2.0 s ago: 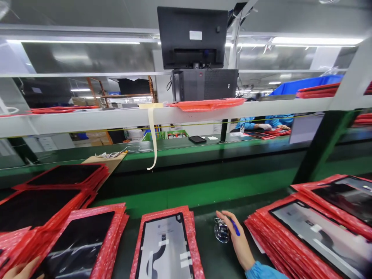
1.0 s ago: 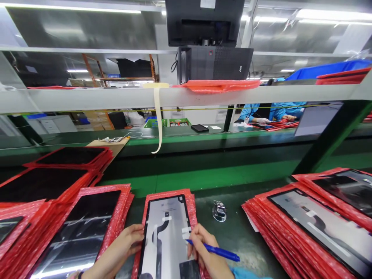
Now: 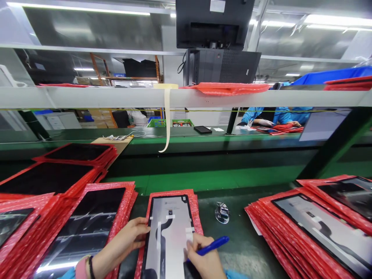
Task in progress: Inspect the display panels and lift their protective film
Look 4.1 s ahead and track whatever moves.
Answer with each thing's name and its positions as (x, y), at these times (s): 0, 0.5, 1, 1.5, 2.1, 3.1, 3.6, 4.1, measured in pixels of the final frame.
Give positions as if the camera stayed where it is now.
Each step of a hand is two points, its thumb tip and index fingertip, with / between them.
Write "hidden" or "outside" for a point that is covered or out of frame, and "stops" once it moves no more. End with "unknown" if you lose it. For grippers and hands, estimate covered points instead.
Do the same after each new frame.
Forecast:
blue pen: (212, 246) (224, 238) (239, 227) (259, 213) (256, 210) (255, 211) (252, 208) (272, 218)
display panel with protective film: (170, 239) (185, 220) (193, 195) (184, 192) (185, 198) (187, 186) (194, 196) (207, 194)
left hand: (154, 226)/(153, 222) (175, 213)/(174, 194) (181, 186)/(174, 173) (171, 184)/(162, 172) (173, 184)/(166, 169) (180, 199)/(181, 190) (200, 221)/(215, 218) (180, 186)/(177, 194)

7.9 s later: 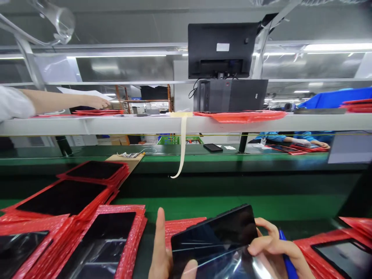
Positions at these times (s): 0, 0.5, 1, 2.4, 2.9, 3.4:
display panel with protective film: hidden (214, 243) (214, 243) (195, 233) (185, 264) (184, 274)
red bubble wrap sleeve: (180, 227) (180, 227) (180, 227) (180, 227) (180, 227) (184, 262)

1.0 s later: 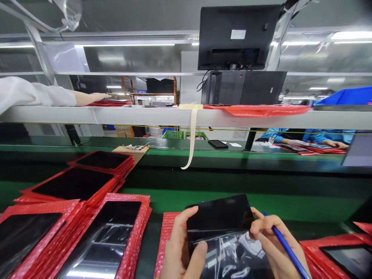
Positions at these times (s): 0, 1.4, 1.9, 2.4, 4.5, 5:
blue pen: (287, 250) hidden hidden hidden (267, 254) outside
display panel with protective film: (228, 240) (203, 241) (191, 275) outside (120, 243) (116, 256)
red bubble wrap sleeve: (167, 236) (167, 236) (167, 236) (189, 270) (122, 240) (119, 253)
left hand: (202, 236)/(196, 211) (183, 224)/(174, 200) (168, 234)/(157, 218) (160, 270)/(158, 260) (114, 229)/(113, 220) outside/(169, 261)

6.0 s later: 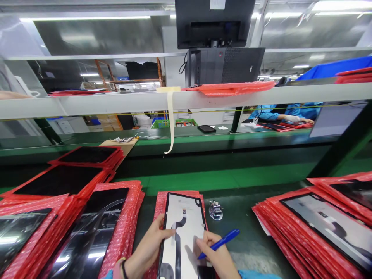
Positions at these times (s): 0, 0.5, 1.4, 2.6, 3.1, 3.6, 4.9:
blue pen: (220, 243) (267, 232) (254, 216) (249, 220) (256, 229) hidden (269, 247)
display panel with protective film: (183, 237) (188, 223) (189, 210) (191, 206) (201, 202) (187, 197) (168, 206)
left hand: (174, 234)/(176, 218) (173, 206)/(167, 193) (168, 191)/(163, 178) (195, 240)/(204, 235) (165, 201)/(167, 202) (144, 185)/(145, 186) (130, 187)/(129, 187)
right hand: (195, 236)/(205, 250) (234, 200)/(222, 201) (218, 201)/(216, 196) (230, 216)/(209, 196) (233, 227)/(214, 189) unknown

